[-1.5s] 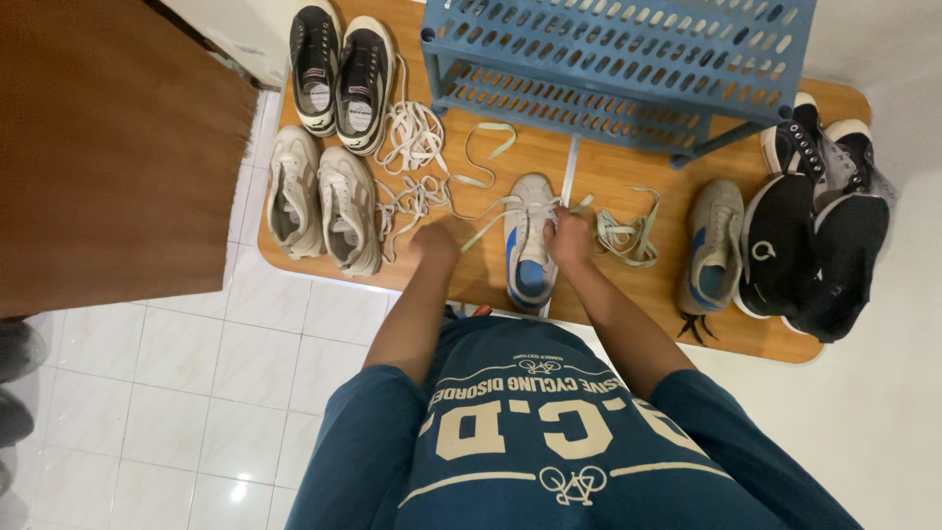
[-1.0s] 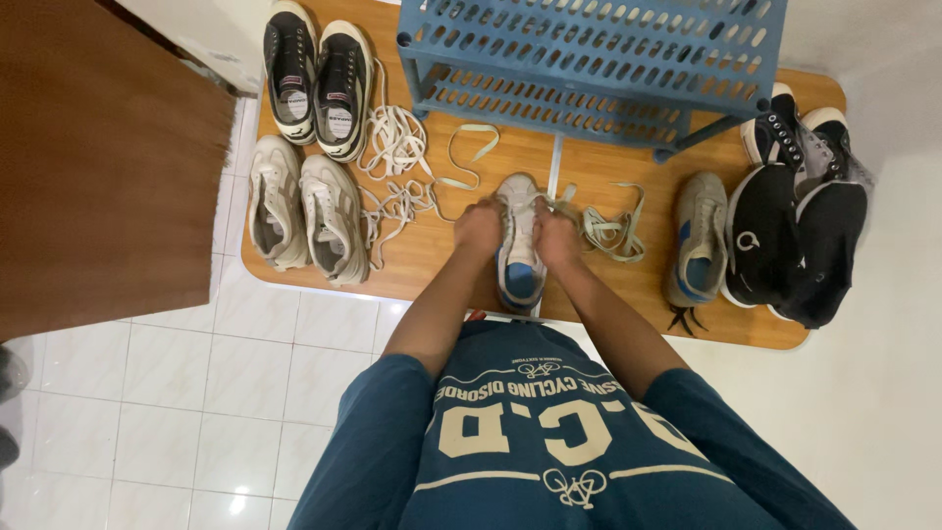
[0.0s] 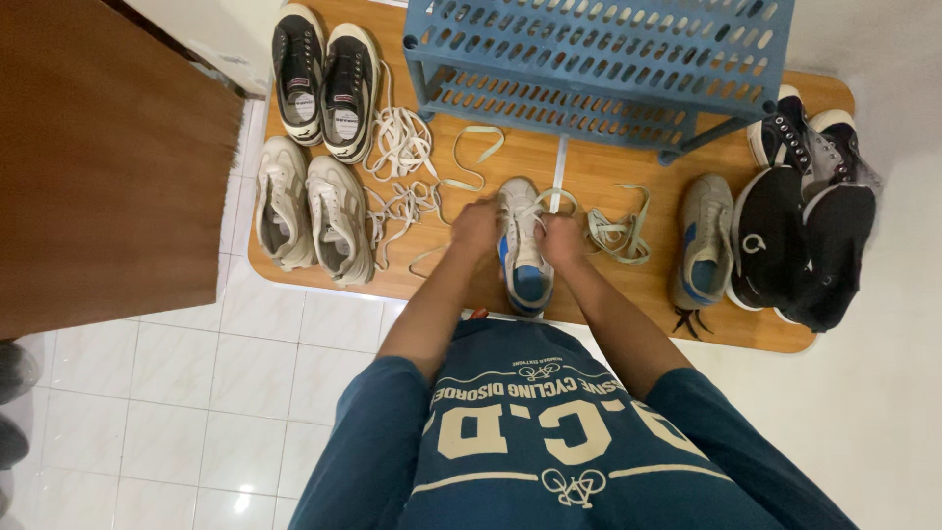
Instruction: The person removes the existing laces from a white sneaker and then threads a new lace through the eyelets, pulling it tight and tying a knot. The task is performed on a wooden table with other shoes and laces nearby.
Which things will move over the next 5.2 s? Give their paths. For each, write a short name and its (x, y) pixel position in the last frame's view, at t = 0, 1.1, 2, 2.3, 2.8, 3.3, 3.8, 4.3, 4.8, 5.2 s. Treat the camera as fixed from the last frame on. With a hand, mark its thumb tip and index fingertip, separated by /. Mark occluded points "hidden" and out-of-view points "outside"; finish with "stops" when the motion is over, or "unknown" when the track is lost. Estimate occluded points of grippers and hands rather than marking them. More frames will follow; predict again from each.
cream flat shoelace: (517, 213) (513, 217) (498, 224) (498, 226) (496, 225) (501, 210) (501, 203) (509, 195) (493, 197) (507, 192)
left hand: (499, 223)/(494, 214) (492, 232)/(490, 216) (481, 244)/(476, 242) (488, 240)/(476, 240) (499, 223)/(502, 233) (485, 180)/(489, 182) (503, 191)/(509, 193) (510, 193)/(515, 195) (462, 205)/(453, 205) (507, 174)/(512, 183)
right hand: (534, 224)/(536, 214) (543, 226)/(542, 203) (550, 221)/(553, 201) (537, 211)/(542, 196) (507, 215)/(511, 213) (519, 217)/(516, 222) (512, 215)/(510, 213) (519, 186)/(509, 190) (507, 177)/(500, 187) (507, 185)/(500, 188)

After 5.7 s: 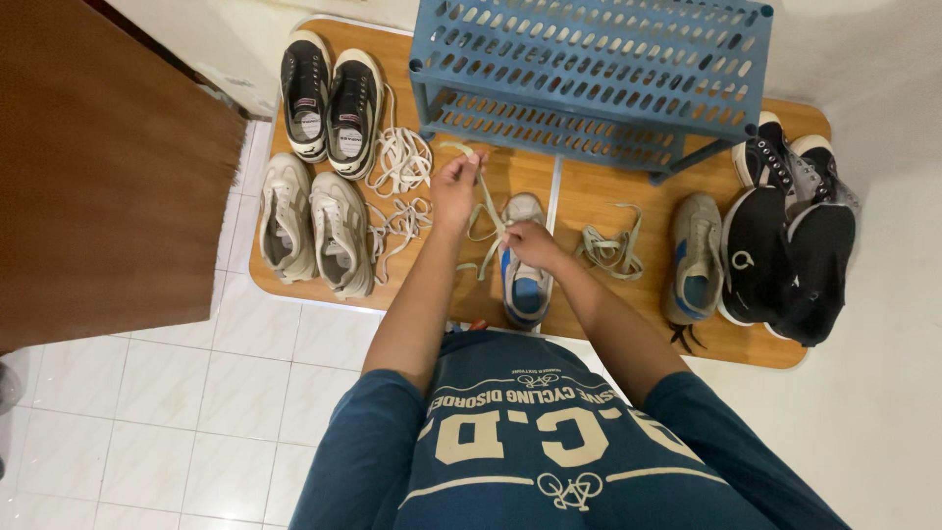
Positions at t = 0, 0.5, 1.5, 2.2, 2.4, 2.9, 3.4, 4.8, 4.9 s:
cream flat shoelace: (492, 211) (493, 205) (488, 214) (511, 221) (510, 225) (531, 228) (532, 228) (538, 230) (543, 227)
left hand: (475, 159)/(483, 157) (482, 173)/(480, 165) (472, 218)/(477, 211) (510, 219)/(503, 217) (503, 227)/(497, 227) (524, 234)/(522, 229) (521, 231)/(521, 228) (522, 243)/(511, 217) (519, 241)/(504, 216)
right hand: (506, 239)/(506, 248) (509, 189)/(506, 189) (504, 190)/(500, 196) (523, 220)/(528, 217) (536, 229)/(546, 223) (547, 234)/(539, 225) (545, 235)/(537, 227) (559, 228)/(556, 227) (586, 218)/(573, 219)

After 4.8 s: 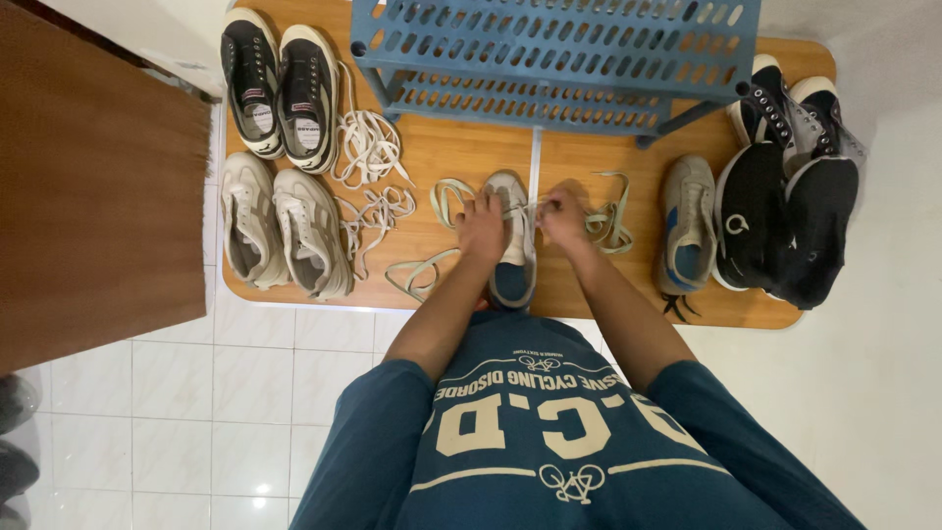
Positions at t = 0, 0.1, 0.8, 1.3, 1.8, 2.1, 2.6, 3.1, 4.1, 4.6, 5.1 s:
cream flat shoelace: (525, 208) (529, 204) (514, 207) (524, 206) (504, 205) (521, 208) (502, 206) (534, 209) (529, 211) (522, 206) (513, 209)
left hand: (507, 224)/(494, 197) (505, 223)/(486, 197) (504, 228)/(488, 233) (491, 229)/(484, 228) (492, 226)/(490, 224) (492, 227)/(483, 227) (500, 225)/(485, 223) (493, 225)/(487, 226) (492, 225)/(482, 227) (492, 214)/(489, 195) (485, 217)/(481, 196)
right hand: (547, 204)/(544, 203) (574, 192)/(560, 193) (524, 211)/(530, 210) (588, 215)/(598, 211) (540, 210)/(538, 207) (585, 227)/(586, 219) (525, 213)/(526, 208) (587, 231)/(595, 225) (565, 222)/(564, 218) (539, 213)/(539, 198) (532, 210)/(533, 207)

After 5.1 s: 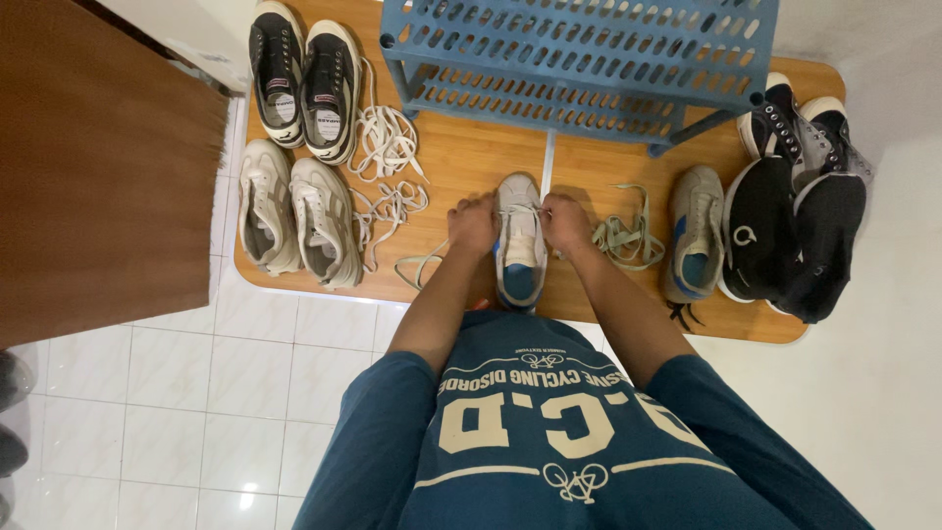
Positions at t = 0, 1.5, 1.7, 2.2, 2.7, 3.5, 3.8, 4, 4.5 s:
cream flat shoelace: (524, 209) (499, 207) (500, 208) (501, 210) (502, 212) (488, 212) (509, 208) (508, 209) (494, 216)
left hand: (496, 215)/(492, 195) (491, 218)/(493, 210) (493, 219)/(495, 213) (495, 218)/(496, 212) (491, 215)/(488, 215) (462, 222)/(452, 225) (495, 221)/(497, 200) (494, 220)/(496, 205) (480, 255)/(468, 249)
right hand: (542, 211)/(544, 208) (516, 210)/(510, 205) (514, 212)/(510, 208) (510, 211)/(509, 208) (523, 221)/(521, 207) (535, 218)/(533, 208) (533, 221)/(534, 196) stops

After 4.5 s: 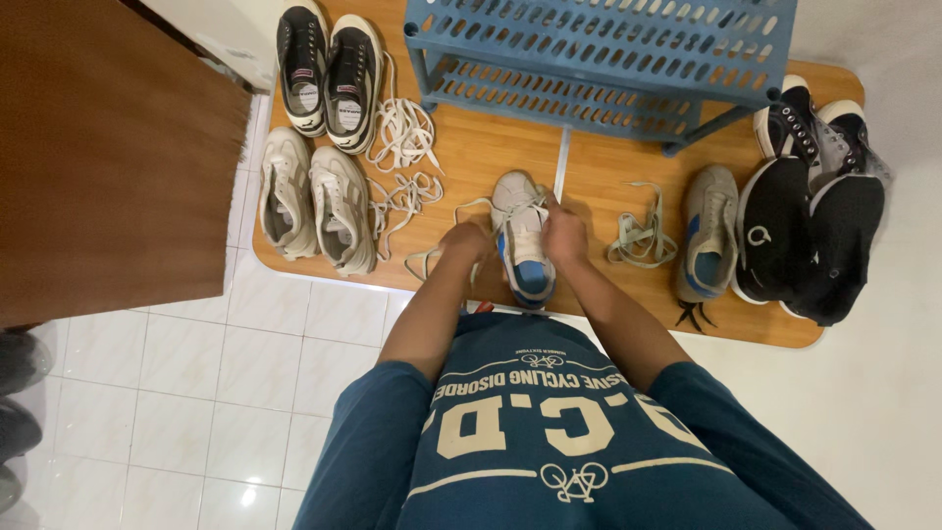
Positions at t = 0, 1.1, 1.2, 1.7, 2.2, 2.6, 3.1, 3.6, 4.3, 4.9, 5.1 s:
cream flat shoelace: (503, 213) (516, 205) (513, 207) (501, 213) (514, 206) (508, 211) (521, 203) (520, 202) (524, 205) (514, 209) (511, 199)
left hand: (489, 252)/(476, 246) (507, 214)/(508, 202) (502, 222)/(500, 214) (481, 270)/(470, 264) (506, 219)/(505, 215) (480, 252)/(478, 248) (511, 213)/(506, 200) (506, 213)/(498, 205) (504, 212)/(503, 207) (514, 204)/(512, 210) (491, 204)/(483, 204)
right hand: (550, 219)/(549, 191) (554, 219)/(541, 193) (554, 221)/(541, 192) (556, 220)/(560, 186) (556, 220)/(546, 193) (566, 216)/(561, 191) (563, 213)/(554, 191) (565, 212)/(564, 199) (556, 218)/(559, 213) (528, 188)/(519, 196) (544, 188)/(540, 191)

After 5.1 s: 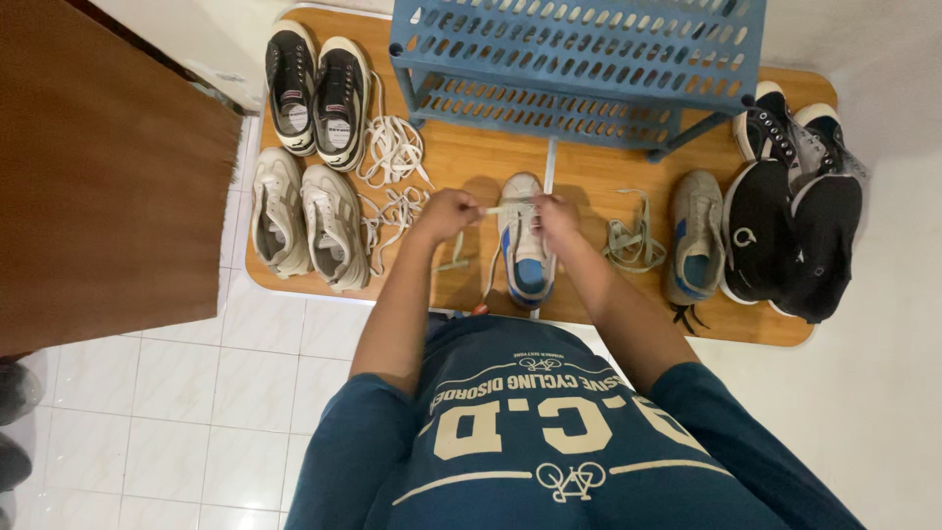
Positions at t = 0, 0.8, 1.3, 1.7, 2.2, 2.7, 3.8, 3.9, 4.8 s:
cream flat shoelace: (503, 209) (498, 177) (479, 211) (494, 192) (498, 192) (494, 178) (510, 189) (507, 190) (531, 205)
left hand: (484, 214)/(476, 215) (437, 187)/(427, 186) (472, 173)/(478, 168) (482, 176)/(495, 172) (491, 190)/(498, 169) (467, 180)/(468, 158) (474, 170)/(466, 170) (479, 180)/(472, 180) (528, 210)/(520, 205)
right hand: (536, 197)/(532, 200) (562, 167)/(559, 168) (480, 199)/(477, 193) (493, 196)/(497, 193) (499, 197)/(508, 185) (511, 198)/(510, 202) (559, 194)/(567, 191) (551, 189)/(552, 182) (549, 220)/(552, 215)

